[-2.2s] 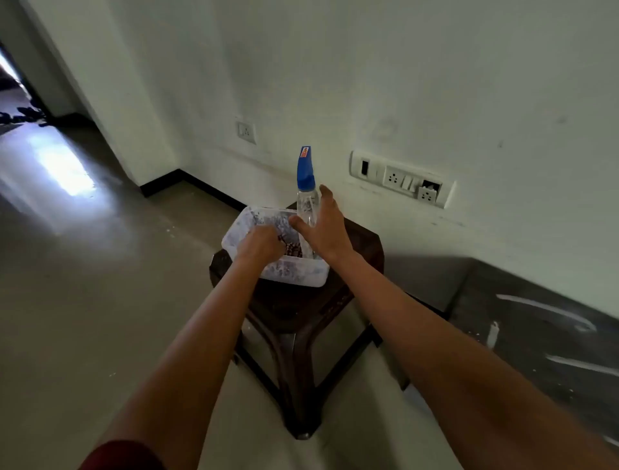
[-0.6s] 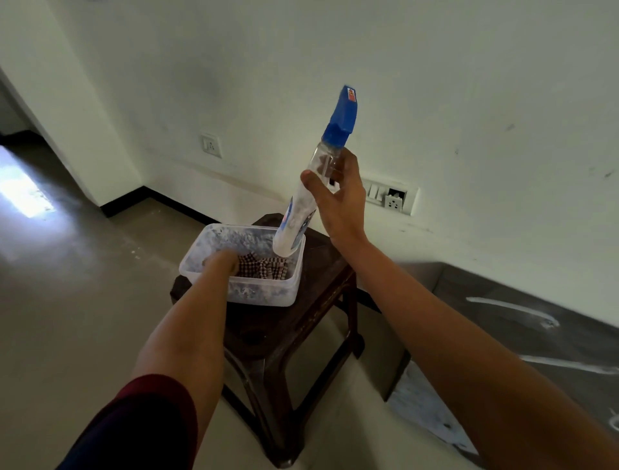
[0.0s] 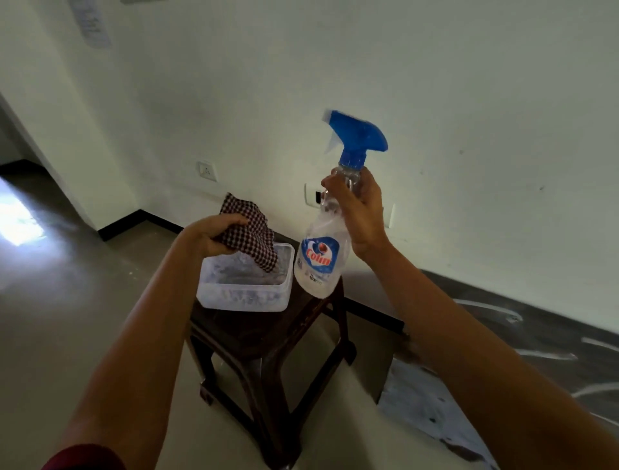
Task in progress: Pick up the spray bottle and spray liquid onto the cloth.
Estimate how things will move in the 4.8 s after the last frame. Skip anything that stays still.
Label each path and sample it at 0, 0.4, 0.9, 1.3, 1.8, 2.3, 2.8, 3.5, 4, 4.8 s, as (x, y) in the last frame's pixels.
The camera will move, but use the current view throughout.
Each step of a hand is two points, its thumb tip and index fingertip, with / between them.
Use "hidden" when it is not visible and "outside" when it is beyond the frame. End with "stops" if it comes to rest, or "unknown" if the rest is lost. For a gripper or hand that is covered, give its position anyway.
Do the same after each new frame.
clear spray bottle with blue trigger: (334, 215) (354, 281) (360, 322) (352, 320) (346, 329) (353, 320) (337, 325) (313, 279) (261, 208) (267, 241)
checkered cloth: (249, 230) (299, 231) (303, 234) (302, 232) (291, 230) (290, 229) (275, 225) (245, 217) (183, 218) (207, 236)
left hand: (251, 223)/(253, 227) (291, 231)/(298, 225) (296, 238)/(303, 229) (292, 236)/(300, 227) (281, 235)/(292, 225) (274, 235)/(283, 225) (264, 230)/(274, 218) (231, 224)/(241, 212) (170, 222)/(184, 207) (196, 244)/(205, 232)
right hand: (326, 176)/(335, 172) (337, 243)/(343, 229) (329, 264)/(333, 264) (329, 260)/(335, 256) (318, 278)/(323, 274) (332, 273)/(336, 267) (313, 280)/(314, 277) (292, 238)/(299, 228) (250, 168)/(260, 160) (238, 231)/(263, 225)

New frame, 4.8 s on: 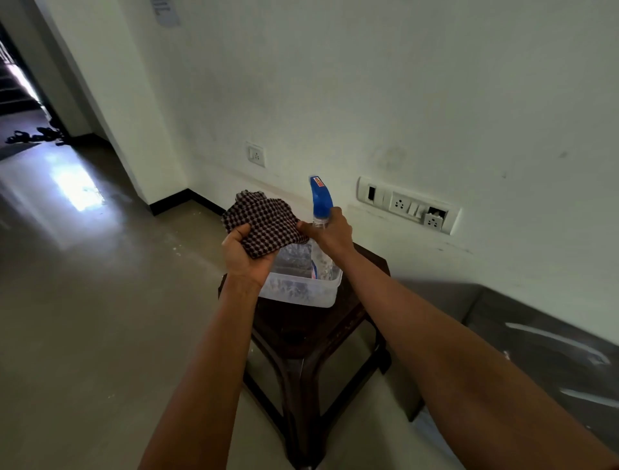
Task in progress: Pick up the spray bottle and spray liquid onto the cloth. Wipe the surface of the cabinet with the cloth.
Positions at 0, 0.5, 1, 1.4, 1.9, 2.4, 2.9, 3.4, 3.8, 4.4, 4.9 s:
checkered cloth: (264, 223) (274, 250) (442, 308) (523, 350) (612, 336) (536, 355) (509, 364) (488, 364) (492, 369) (489, 371) (512, 367)
left hand: (252, 230)/(260, 218) (262, 257)/(271, 239) (413, 290)/(440, 291) (499, 317)/(497, 327) (537, 338)/(544, 339) (484, 340)/(482, 331) (459, 336)/(459, 327) (446, 336)/(448, 332) (440, 333)/(443, 330) (447, 327)/(450, 326) (466, 329)/(464, 324)
right hand: (294, 222)/(320, 218) (336, 228)/(341, 240) (480, 300)/(443, 313) (561, 353)/(537, 354) (616, 343)/outside (527, 368)/(541, 366) (485, 353)/(497, 329) (465, 358)/(470, 333) (470, 364)/(471, 338) (467, 363)/(465, 338) (495, 353)/(493, 332)

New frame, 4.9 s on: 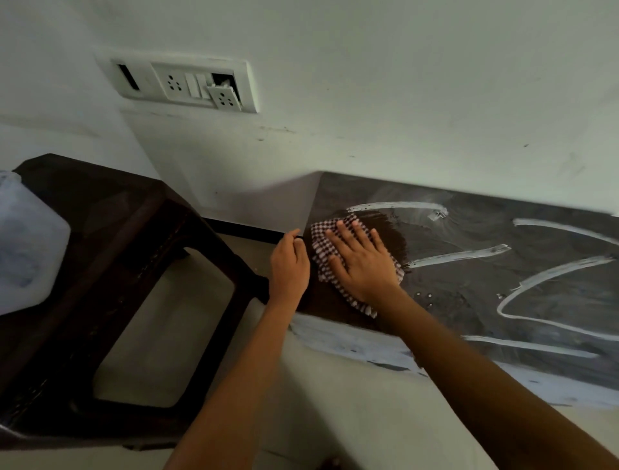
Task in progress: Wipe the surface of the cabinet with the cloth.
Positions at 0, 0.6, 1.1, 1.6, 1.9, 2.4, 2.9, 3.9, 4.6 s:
checkered cloth: (354, 262) (361, 241) (354, 237) (349, 228) (359, 206) (351, 209) (361, 209) (386, 210) (399, 222)
left hand: (296, 238)/(297, 231) (307, 244)/(300, 232) (314, 235)/(307, 231) (318, 228)/(310, 224) (321, 227)/(305, 213) (328, 228)/(313, 212) (330, 229)/(319, 216) (335, 232)/(328, 214) (347, 224)/(338, 208)
right hand: (332, 254)/(330, 227) (340, 234)/(337, 209) (333, 234)/(328, 210) (327, 223)/(324, 200) (338, 196)/(342, 178) (332, 198)/(337, 178) (343, 196)/(350, 177) (366, 198)/(377, 178) (382, 208)/(393, 187)

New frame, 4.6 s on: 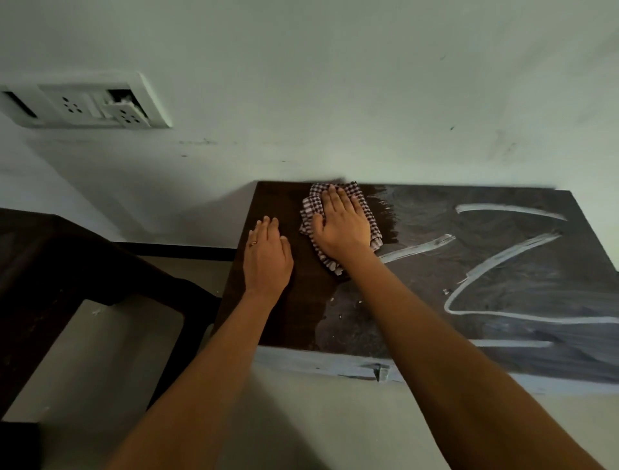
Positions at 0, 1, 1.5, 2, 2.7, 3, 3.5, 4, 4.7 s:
checkered cloth: (339, 224) (415, 221) (426, 232) (419, 249) (387, 281) (367, 288) (359, 299) (380, 311) (328, 323)
left hand: (281, 234)/(272, 218) (309, 232)/(307, 212) (317, 232)/(319, 212) (310, 234)/(317, 217) (301, 257)/(305, 235) (292, 271)/(298, 251) (285, 283)/(291, 262) (271, 282)/(276, 259) (251, 266)/(256, 249)
right hand: (318, 212)/(329, 188) (393, 205)/(406, 183) (404, 215)/(426, 193) (396, 233)/(408, 207) (362, 265)/(372, 233) (343, 270)/(360, 239) (332, 283)/(349, 251) (351, 295)/(363, 257) (295, 316)/(299, 277)

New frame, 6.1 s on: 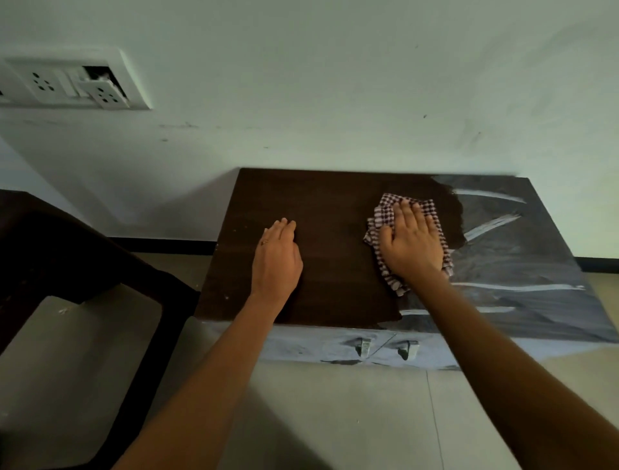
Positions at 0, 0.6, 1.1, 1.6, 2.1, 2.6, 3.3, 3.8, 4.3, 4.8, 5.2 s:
checkered cloth: (408, 241) (423, 288) (420, 288) (460, 278) (484, 293) (480, 294) (528, 306) (537, 306) (548, 281) (585, 296) (578, 299)
left hand: (291, 238)/(290, 217) (341, 248)/(339, 225) (355, 255)/(354, 230) (387, 251)/(388, 227) (402, 253)/(402, 231) (406, 252)/(403, 229) (450, 250)/(443, 228) (451, 247)/(443, 225) stops
right hand: (385, 225)/(399, 202) (396, 272)/(400, 239) (395, 272)/(399, 239) (434, 256)/(449, 229) (458, 271)/(464, 240) (452, 280)/(455, 245) (500, 289)/(502, 252) (504, 289)/(513, 254) (522, 259)/(539, 232) (558, 270)/(572, 243) (547, 276)/(555, 245)

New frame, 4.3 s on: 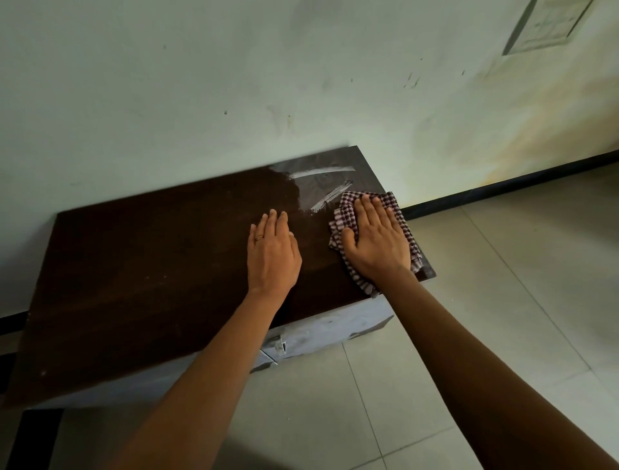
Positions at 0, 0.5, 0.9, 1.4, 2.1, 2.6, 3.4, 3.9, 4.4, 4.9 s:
checkered cloth: (374, 239) (404, 243) (396, 249) (386, 211) (389, 212) (373, 210) (360, 189) (335, 189) (342, 176) (327, 183)
left hand: (287, 232)/(280, 212) (289, 232)/(282, 213) (288, 231)/(281, 212) (287, 218)/(280, 200) (285, 212)/(278, 193) (279, 202)/(270, 182) (277, 195)/(266, 176) (274, 192)/(261, 174) stops
right hand: (345, 227)/(360, 197) (376, 228)/(388, 198) (365, 237)/(373, 205) (363, 195)/(378, 171) (365, 195)/(378, 171) (345, 197)/(353, 171) (335, 176)/(346, 153) (308, 177)/(317, 154) (316, 163)/(332, 143) (299, 170)/(315, 148)

